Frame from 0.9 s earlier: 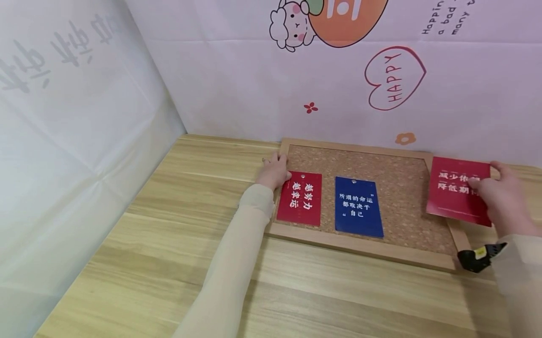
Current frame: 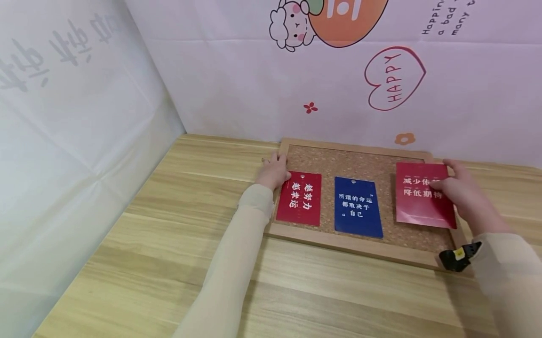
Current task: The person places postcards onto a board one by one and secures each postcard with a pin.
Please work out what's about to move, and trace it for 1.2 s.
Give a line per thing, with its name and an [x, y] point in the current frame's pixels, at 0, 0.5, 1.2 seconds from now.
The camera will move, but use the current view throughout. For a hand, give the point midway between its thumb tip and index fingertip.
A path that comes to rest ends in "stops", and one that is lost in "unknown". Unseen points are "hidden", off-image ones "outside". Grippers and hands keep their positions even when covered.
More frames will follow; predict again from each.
red postcard with horizontal white text: [424, 195] [402, 201] [398, 206]
right hand: [445, 169] [417, 173] [409, 180]

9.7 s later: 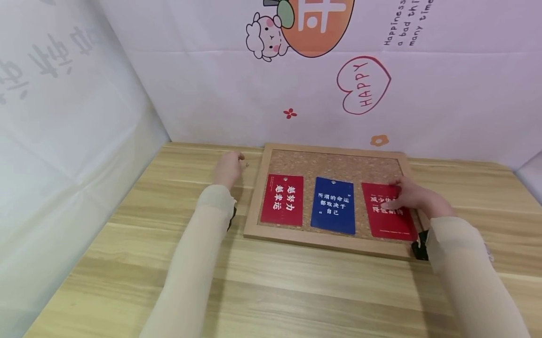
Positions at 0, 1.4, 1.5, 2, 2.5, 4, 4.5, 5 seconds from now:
small push pin: [246, 165] hidden hidden hidden hidden hidden [269, 161] [284, 161]
left hand: [248, 161] [257, 167] [257, 168] [258, 171] [258, 171] [260, 171] [274, 164] [290, 163]

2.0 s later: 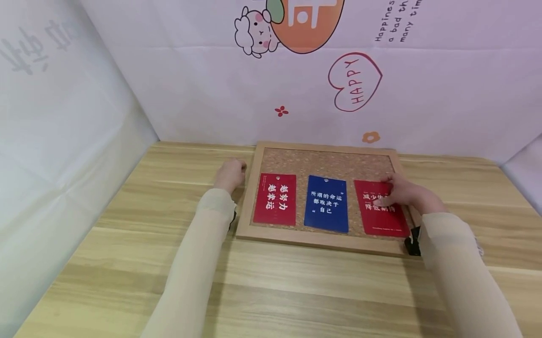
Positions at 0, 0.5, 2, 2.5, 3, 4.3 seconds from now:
small push pin: hidden hidden hidden [261, 160] [276, 160] [328, 166]
left hand: [250, 170] [250, 170] [251, 170] [266, 163] [282, 161] [334, 165]

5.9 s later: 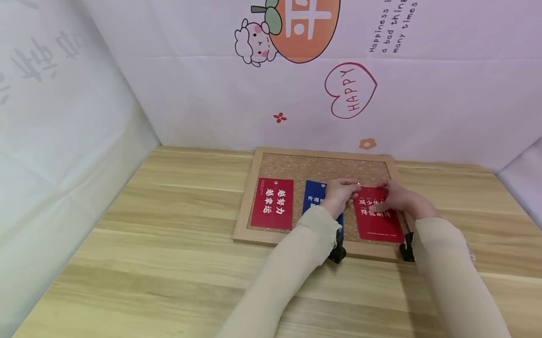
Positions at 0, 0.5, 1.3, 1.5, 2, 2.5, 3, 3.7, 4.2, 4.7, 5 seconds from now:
left hand: [365, 184] [368, 186] [374, 186] [375, 186] [379, 188] [378, 187] [377, 187] [377, 187] [378, 187] [374, 189] [372, 190]

